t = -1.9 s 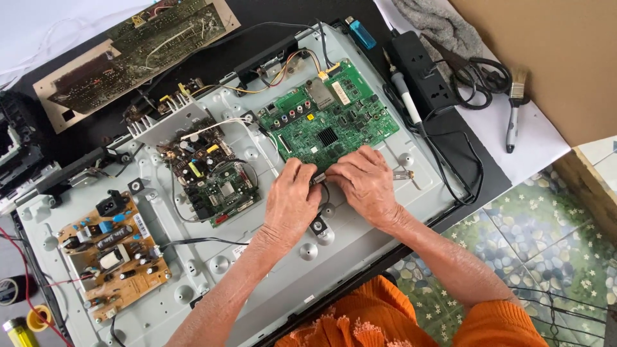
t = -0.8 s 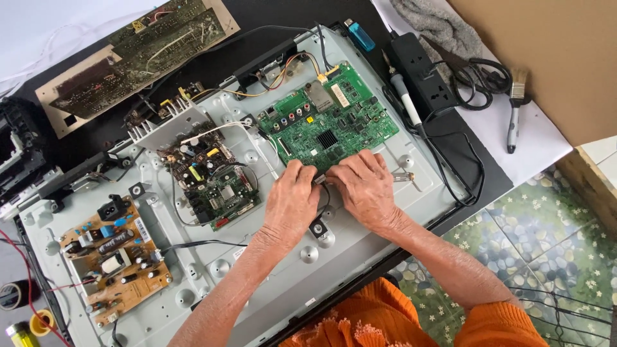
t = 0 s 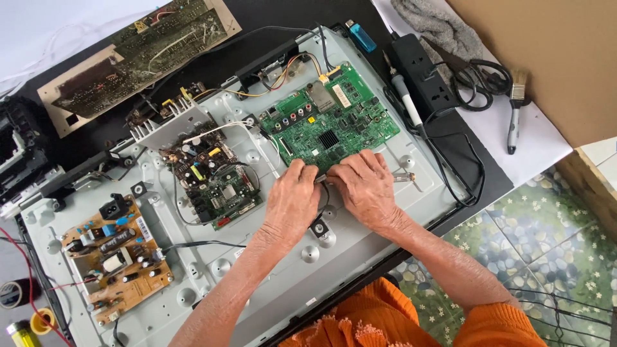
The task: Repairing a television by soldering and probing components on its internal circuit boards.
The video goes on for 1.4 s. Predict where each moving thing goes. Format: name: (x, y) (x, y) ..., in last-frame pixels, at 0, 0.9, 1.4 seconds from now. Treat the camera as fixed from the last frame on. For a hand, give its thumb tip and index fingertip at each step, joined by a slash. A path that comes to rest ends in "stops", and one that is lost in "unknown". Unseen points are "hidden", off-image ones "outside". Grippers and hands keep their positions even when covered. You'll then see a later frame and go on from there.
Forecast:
left hand: (316, 186)/(312, 175) (312, 191)/(312, 181) (253, 236)/(246, 225)

